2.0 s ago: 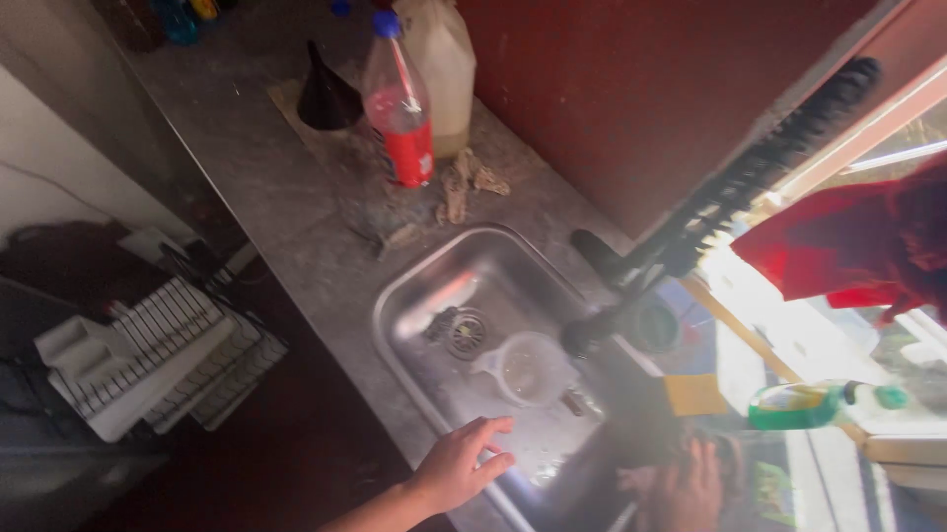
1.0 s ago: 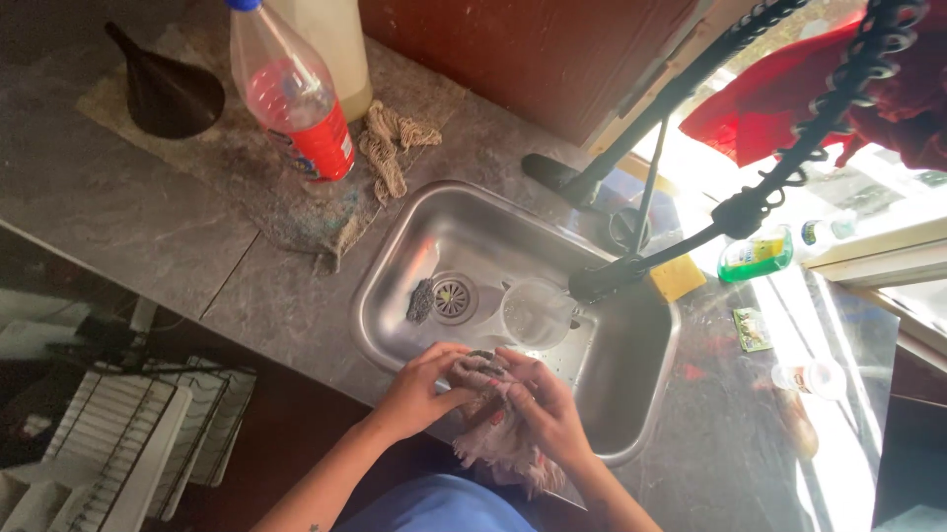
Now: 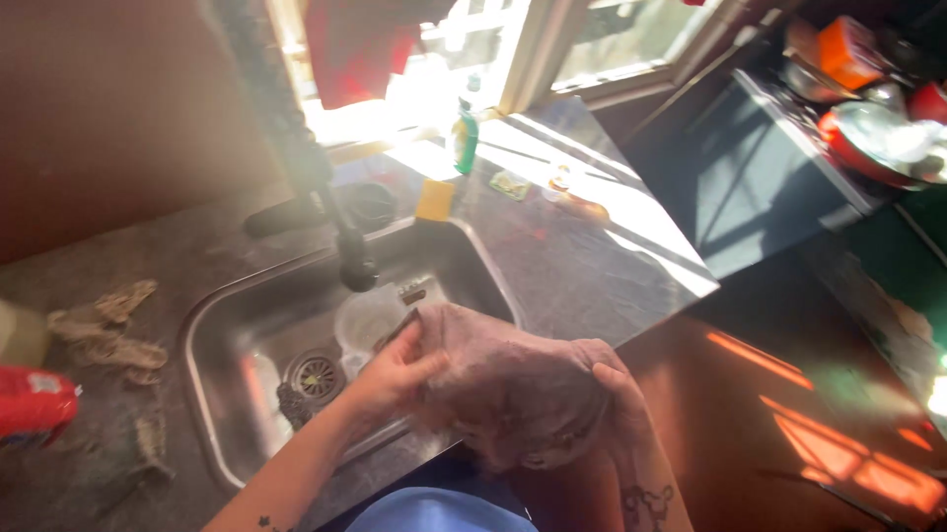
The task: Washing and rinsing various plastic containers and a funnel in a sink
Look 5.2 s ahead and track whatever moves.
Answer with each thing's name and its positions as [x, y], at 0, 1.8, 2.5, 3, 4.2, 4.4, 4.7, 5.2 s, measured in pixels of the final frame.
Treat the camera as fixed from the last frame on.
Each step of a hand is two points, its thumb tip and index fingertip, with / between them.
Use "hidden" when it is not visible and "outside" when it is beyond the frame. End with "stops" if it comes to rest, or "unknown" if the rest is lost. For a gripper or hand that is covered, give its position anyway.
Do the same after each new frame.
pinkish-grey cloth: [511, 387] [588, 255] [581, 290] stops
beige mesh rag: [107, 331] [100, 321] [133, 347] stops
translucent measuring jug: [370, 325] [370, 325] [364, 321] [327, 344] [320, 305] [341, 297] [344, 297] [335, 291]
left hand: [445, 362]/[426, 327] [184, 335]/[153, 326] [189, 391]/[174, 377] [289, 370]/[268, 351] [283, 394]/[284, 386] [187, 456]/[197, 445] [142, 477]/[161, 463] [140, 465]/[161, 451]
right hand: [594, 365]/[563, 353] [548, 279]/[552, 260] [378, 354]/[374, 353] [369, 301]/[378, 311] [335, 313]/[345, 313] [342, 310]/[362, 307] [344, 309]/[366, 310] [340, 296]/[360, 298]

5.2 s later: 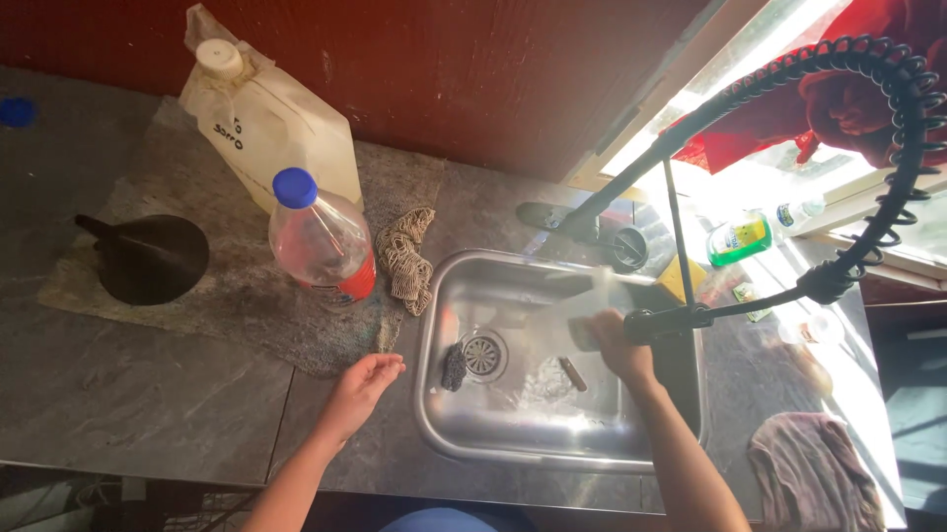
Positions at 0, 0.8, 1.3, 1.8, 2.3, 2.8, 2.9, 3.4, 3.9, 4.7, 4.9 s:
translucent measuring jug: [584, 315] [587, 378] [534, 341] [565, 355] [587, 370] [555, 322] [553, 324] [580, 337] [548, 347] [323, 397] [197, 355]
left hand: [394, 368]/[403, 362] [389, 382]/[398, 375] [396, 387]/[403, 381] [444, 373]/[443, 357] [582, 382]/[558, 354] [559, 382]/[556, 356] [551, 385]/[553, 362] [558, 384]/[556, 372] [492, 375]/[497, 378] [323, 451]/[241, 387] [212, 405]/[91, 350]
right hand: [589, 324]/[598, 333] [572, 386]/[593, 397] [535, 355]/[559, 363] [554, 389]/[565, 393] [604, 369]/[615, 353] [603, 350]/[602, 348] [599, 360]/[597, 354] [607, 337]/[604, 325] [574, 382]/[573, 339] [423, 423]/[434, 369] [466, 390]/[467, 379]

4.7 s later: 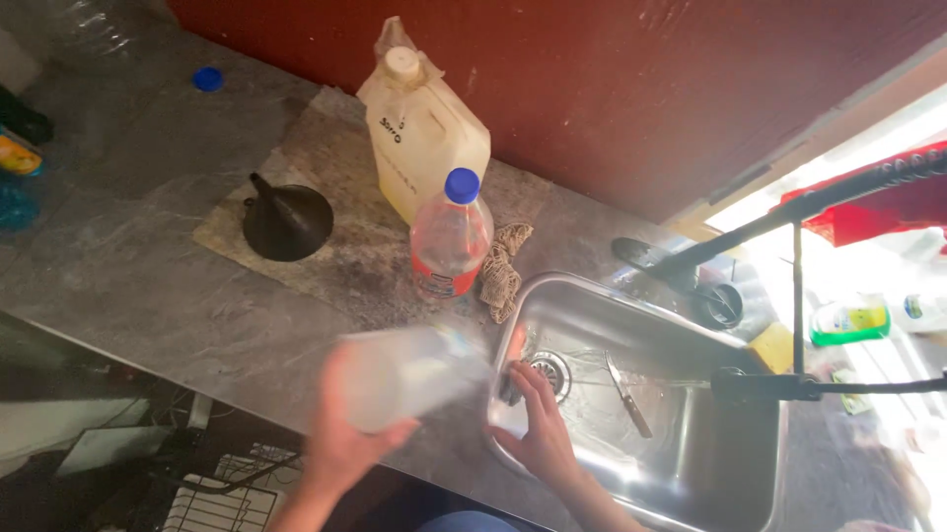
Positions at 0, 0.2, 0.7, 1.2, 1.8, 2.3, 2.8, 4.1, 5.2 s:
translucent measuring jug: [407, 375] [311, 312] [356, 277] [329, 283] stops
clear soda bottle with blue cap: [451, 239] [451, 239] [451, 239] [451, 239] [543, 306] [565, 383] [582, 419] [578, 394] [548, 343]
red bottle label: [447, 278] [447, 278] [447, 278] [447, 278] [532, 340] [546, 398] [557, 432] [569, 408] [805, 435]
small kitchen knife: [629, 399] [629, 399] [629, 399] [629, 399] [614, 419] [686, 457] [672, 475] [655, 442] [655, 442]
left hand: [411, 423]/[351, 347] [327, 357]/[247, 285] [368, 295]/[317, 233] [463, 230]/[427, 154] [561, 247]/[553, 242] [545, 272]/[548, 280] [559, 293]/[557, 301] [515, 309]/[516, 326] [504, 298]/[501, 302]
right hand: [490, 425]/[511, 375] [528, 405]/[530, 395] [510, 369]/[509, 364] [544, 408]/[549, 399] [612, 418]/[608, 411] [686, 474]/[677, 470] [673, 488]/[664, 481] [624, 437]/[625, 423] [880, 504]/[888, 502]

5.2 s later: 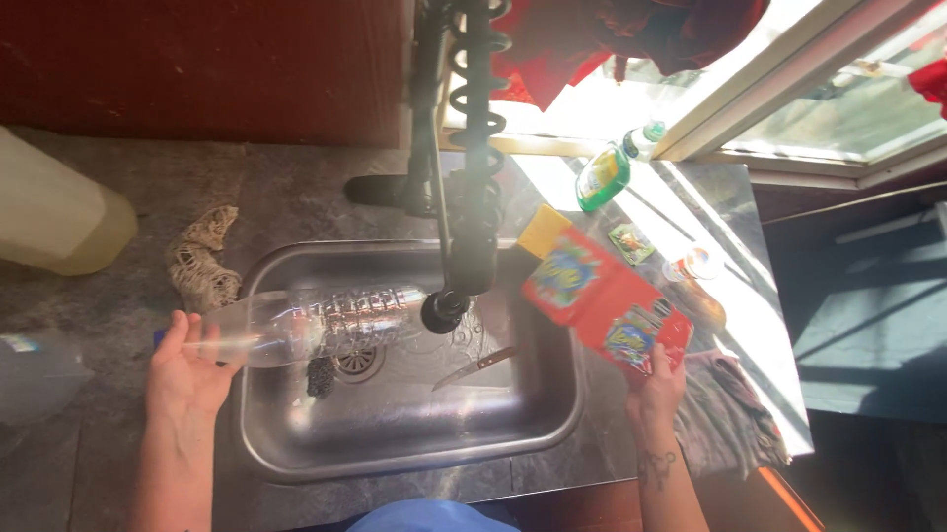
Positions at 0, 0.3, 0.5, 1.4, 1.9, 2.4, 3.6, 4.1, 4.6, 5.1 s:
clear soda bottle with blue cap: [303, 327] [319, 322] [337, 313] [384, 382] [284, 352] [296, 394] [400, 350] [415, 348] [402, 340] [383, 345]
red bottle label: [604, 300] [628, 328] [629, 330] [615, 330] stops
left hand: [183, 312]/[186, 317] [202, 303]/[213, 310] [209, 305]/[225, 308] [352, 461]/[320, 420] [251, 470]/[231, 432] [253, 510]/[215, 461] [386, 409]/[353, 378] [406, 388]/[374, 356] [381, 385]/[352, 351] [354, 408]/[322, 378]
right hand: [652, 344]/[659, 339] [672, 373]/[654, 365] [662, 389]/[653, 388] [442, 316]/[443, 304] [412, 360]/[415, 357] [348, 366]/[339, 368] [463, 260]/[461, 255] [425, 216]/[425, 214] [438, 214]/[442, 213] [600, 150]/[644, 153]

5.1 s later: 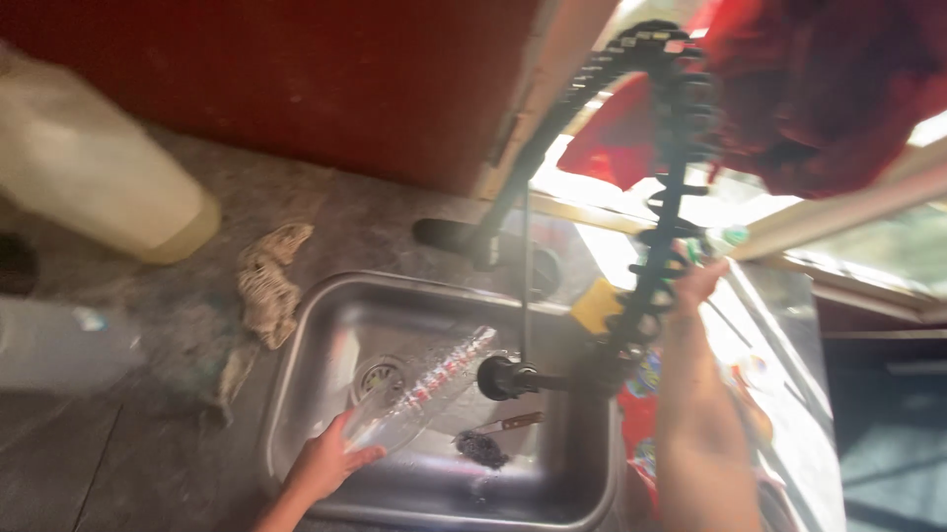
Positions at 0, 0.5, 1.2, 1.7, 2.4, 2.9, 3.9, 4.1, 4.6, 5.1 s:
clear soda bottle with blue cap: [422, 390] [421, 394] [408, 409] [405, 405] [396, 406] [405, 403] [412, 401] [406, 406] [403, 402] [412, 401]
steel wool scourer: [481, 448] [481, 448] [481, 448] [481, 448] [481, 448] [482, 463] [403, 424] [446, 394] [467, 374] [419, 423]
green dish soap bottle: [688, 259] [626, 471] outside [444, 528] [388, 234] stops
left hand: [382, 450]/[354, 410] [381, 454]/[356, 414] [367, 463]/[347, 426] [366, 459]/[347, 424] [365, 456]/[340, 421] [370, 456]/[336, 425] [379, 457]/[347, 414] stops
right hand: [675, 241]/[719, 252] [662, 443]/[628, 423] [459, 481]/[434, 511] [440, 477]/[431, 486] [366, 246]/[402, 217] [480, 480]/[479, 455] [414, 416]/[401, 404] [449, 396]/[437, 382] [454, 390]/[441, 377] [442, 402]/[420, 397]

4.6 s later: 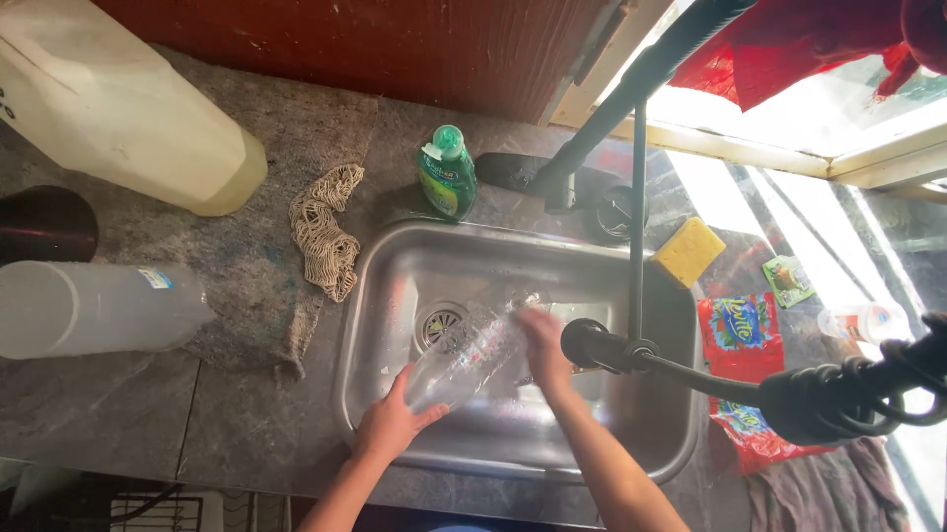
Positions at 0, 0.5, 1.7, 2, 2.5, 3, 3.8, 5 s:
clear soda bottle with blue cap: [469, 352] [477, 351] [468, 352] [473, 351] [471, 352] [468, 344] [466, 344] [453, 340]
steel wool scourer: [528, 318] [481, 365] [506, 327] [490, 345] [495, 341] [474, 352] [512, 315] [515, 291]
right hand: [521, 339]/[507, 326] [509, 353]/[487, 349] [506, 347]/[488, 340] [499, 346]/[490, 339] [495, 348]/[491, 340] [479, 355]/[467, 352] [511, 334]/[498, 322] [518, 309]/[514, 305]

